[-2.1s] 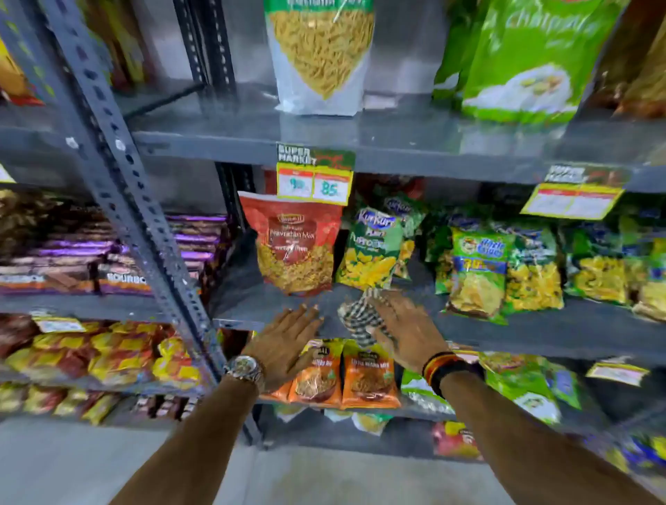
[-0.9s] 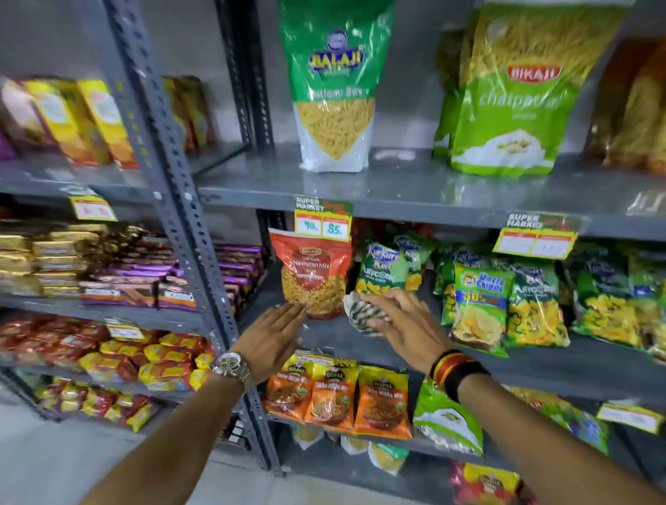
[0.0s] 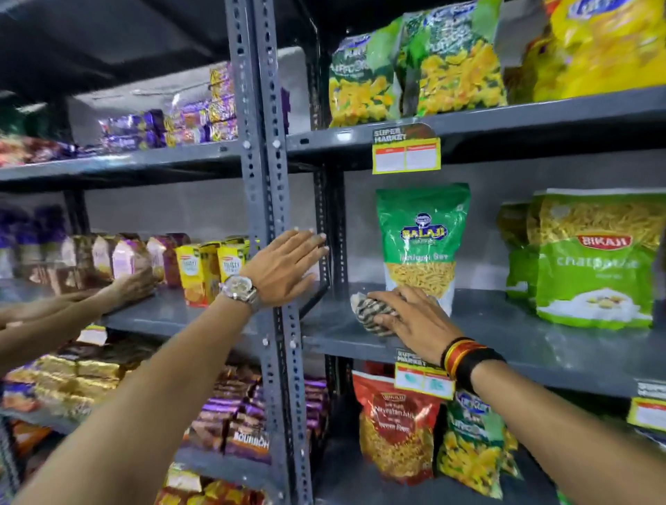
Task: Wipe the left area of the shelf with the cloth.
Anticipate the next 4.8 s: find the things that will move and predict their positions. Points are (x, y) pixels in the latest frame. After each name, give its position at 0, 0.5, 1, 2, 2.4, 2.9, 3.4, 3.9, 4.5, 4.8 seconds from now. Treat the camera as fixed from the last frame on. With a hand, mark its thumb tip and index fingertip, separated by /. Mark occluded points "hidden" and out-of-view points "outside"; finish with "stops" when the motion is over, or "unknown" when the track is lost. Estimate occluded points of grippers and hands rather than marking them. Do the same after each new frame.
checkered cloth: (370, 312) (329, 274) (346, 280) (346, 283) (331, 292) (342, 296) (332, 309) (321, 315) (328, 317) (329, 325)
left hand: (314, 274)/(320, 248) (304, 264)/(319, 238) stops
right hand: (381, 314)/(372, 293) (335, 272)/(334, 261) (346, 283)/(352, 275) (344, 282)/(350, 281) (332, 291)/(331, 288) (348, 296)/(345, 289) (337, 308)/(334, 308) (317, 315)/(315, 310) (323, 317)/(319, 309) (329, 326)/(327, 320)

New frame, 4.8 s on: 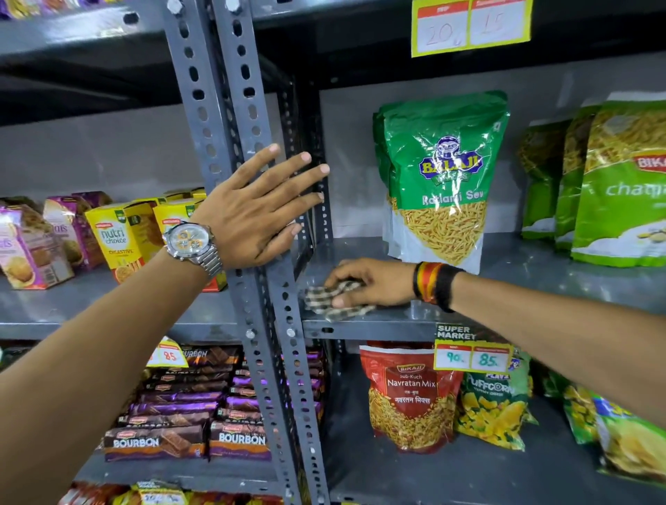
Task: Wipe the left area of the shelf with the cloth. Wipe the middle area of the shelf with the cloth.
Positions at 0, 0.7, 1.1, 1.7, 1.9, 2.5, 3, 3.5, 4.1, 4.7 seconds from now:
checkered cloth: (335, 299) (367, 288) (421, 281) (467, 298) (455, 282) (513, 249) (481, 275) (489, 265) (469, 271) (451, 268)
left hand: (296, 218)/(316, 180) (298, 216)/(316, 178) (300, 218)/(317, 180) (301, 218)/(315, 182) (299, 219)/(312, 183) (428, 315)/(416, 278) (453, 331)/(436, 289) (451, 331)/(431, 288) (452, 332)/(429, 287) (452, 332)/(420, 288)
right hand: (337, 301)/(330, 292) (369, 289)/(366, 280) (423, 276)/(417, 267) (471, 296)/(462, 286) (461, 280)/(455, 273) (510, 247)/(508, 246) (482, 274)/(474, 266) (491, 264)/(483, 256) (473, 266)/(465, 259) (454, 262)/(446, 256)

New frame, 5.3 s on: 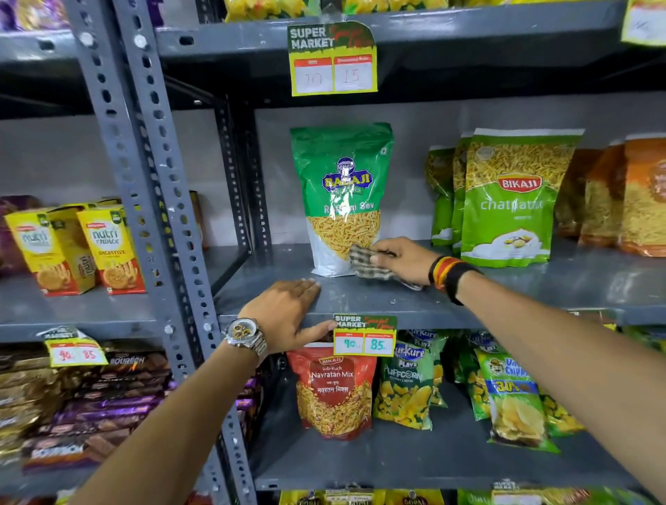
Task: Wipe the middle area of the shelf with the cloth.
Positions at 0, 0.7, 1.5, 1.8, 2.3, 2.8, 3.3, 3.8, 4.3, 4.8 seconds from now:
checkered cloth: (369, 263) (374, 300) (453, 306) (455, 252) (394, 233) (382, 242) (401, 256) (404, 259) (439, 267) (469, 284)
left hand: (333, 323)/(314, 287) (332, 324)/(313, 287) (377, 323)/(361, 288) (387, 319)/(383, 284) (384, 320)/(388, 284) (384, 321)/(387, 285) (386, 320)/(389, 285) (385, 322)/(375, 283) stops
right hand: (371, 258)/(368, 256) (374, 298)/(369, 290) (464, 300)/(451, 292) (461, 247)/(453, 241) (399, 229)/(395, 228) (379, 242)/(380, 243) (394, 253)/(396, 252) (400, 260)/(402, 255) (433, 268)/(436, 267) (468, 287)/(467, 283)

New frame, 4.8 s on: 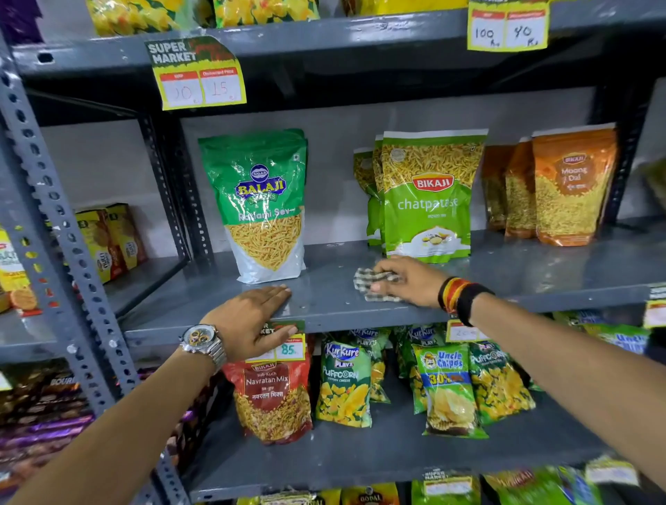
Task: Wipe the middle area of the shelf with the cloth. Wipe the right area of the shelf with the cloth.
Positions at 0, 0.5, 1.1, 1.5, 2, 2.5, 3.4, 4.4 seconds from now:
checkered cloth: (376, 284) (383, 259) (441, 266) (431, 264) (479, 251) (446, 264) (521, 240) (479, 252)
left hand: (294, 326)/(286, 289) (343, 322)/(341, 283) (354, 320)/(349, 288) (419, 309)/(397, 279) (416, 308)/(393, 280) (416, 310)/(394, 279) (482, 304)/(453, 278) (484, 307)/(466, 272)
right hand: (373, 288)/(375, 283) (379, 255)/(378, 246) (442, 266)/(438, 258) (434, 264)/(431, 254) (477, 251)/(473, 243) (447, 265)/(446, 261) (523, 237)/(516, 232) (480, 250)/(474, 244)

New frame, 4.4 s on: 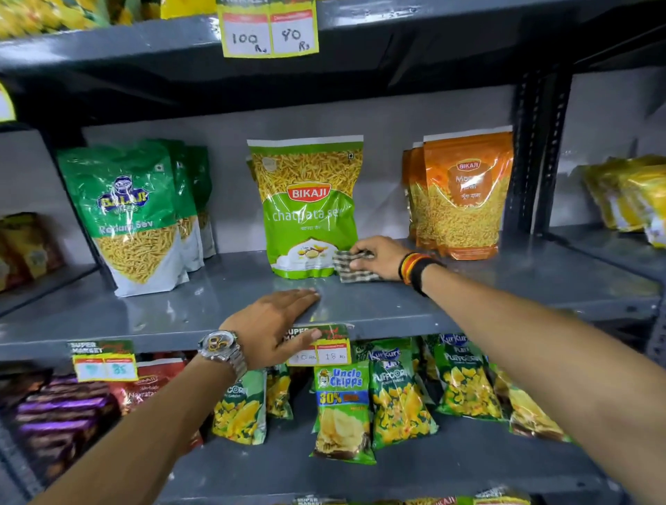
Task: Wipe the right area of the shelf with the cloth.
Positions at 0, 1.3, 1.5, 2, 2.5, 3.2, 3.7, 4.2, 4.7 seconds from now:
checkered cloth: (354, 267) (384, 231) (368, 229) (364, 236) (376, 256) (415, 296) (464, 281) (458, 257) (508, 258)
left hand: (317, 330)/(318, 290) (340, 326)/(346, 287) (341, 325)/(347, 285) (341, 327)/(345, 287) (341, 328)/(345, 288) (342, 328)/(341, 290) (347, 324)/(344, 288) (431, 312)/(411, 280) (436, 314)/(414, 279)
right hand: (351, 265)/(353, 257) (382, 228)/(384, 224) (367, 228)/(370, 224) (362, 242)/(364, 240) (373, 264)/(375, 254) (414, 295)/(409, 291) (464, 284)/(458, 279) (455, 258)/(459, 256) (511, 264)/(506, 263)

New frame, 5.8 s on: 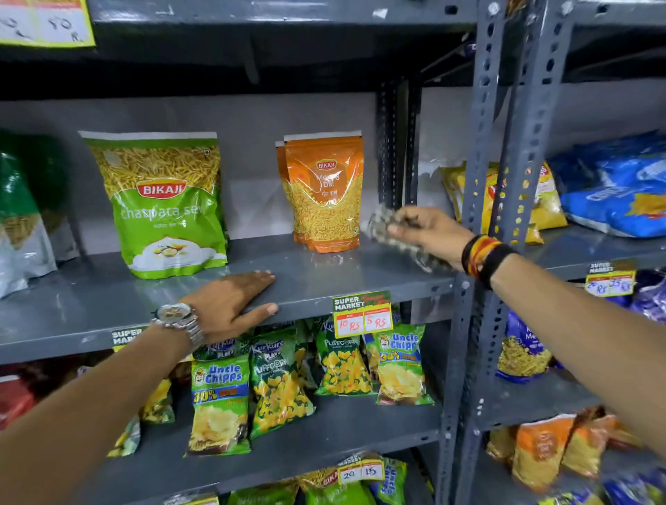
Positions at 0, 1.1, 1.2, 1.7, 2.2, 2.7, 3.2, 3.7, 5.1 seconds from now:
checkered cloth: (393, 231) (371, 223) (369, 226) (371, 242) (382, 257) (370, 250) (359, 240) (329, 269) (327, 416)
left hand: (274, 303)/(271, 273) (347, 298)/(347, 264) (348, 297)/(348, 265) (342, 299)/(341, 268) (294, 308)/(294, 274) (294, 305)/(292, 274) (272, 309)/(278, 271) (261, 312)/(266, 275) (302, 458)/(299, 423)
right hand: (389, 232)/(388, 235) (368, 228)/(369, 227) (364, 231)/(369, 229) (367, 242)/(369, 234) (384, 252)/(393, 248) (368, 250)/(372, 250) (358, 238)/(365, 240) (331, 268)/(330, 266) (330, 420)/(326, 408)

